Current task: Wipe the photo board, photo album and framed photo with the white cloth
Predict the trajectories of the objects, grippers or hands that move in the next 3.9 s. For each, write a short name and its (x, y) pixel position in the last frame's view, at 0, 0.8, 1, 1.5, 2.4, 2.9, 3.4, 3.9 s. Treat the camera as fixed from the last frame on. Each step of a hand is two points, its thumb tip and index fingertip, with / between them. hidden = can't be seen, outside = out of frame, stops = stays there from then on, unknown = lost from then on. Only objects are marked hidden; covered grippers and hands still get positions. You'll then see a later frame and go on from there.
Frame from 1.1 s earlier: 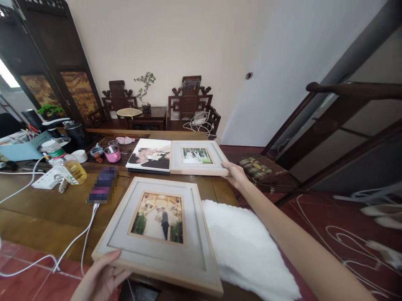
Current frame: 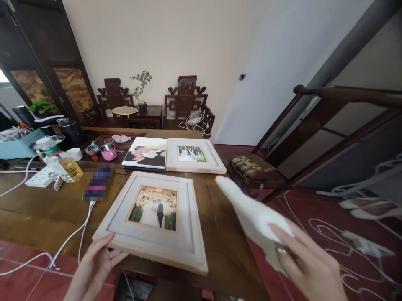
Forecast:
white cloth: hidden (213, 193) (212, 192) (212, 175) (264, 195) (206, 187) (209, 199) (208, 184)
large wood-framed wedding photo: (155, 212) (174, 213) (175, 214) (177, 212) stops
left hand: (116, 237)/(116, 222) (140, 228)/(135, 216) (146, 207)/(145, 190) (143, 209)/(156, 193) (142, 208)/(158, 194) (143, 206)/(157, 191) (143, 208)/(156, 191) (147, 204)/(158, 189)

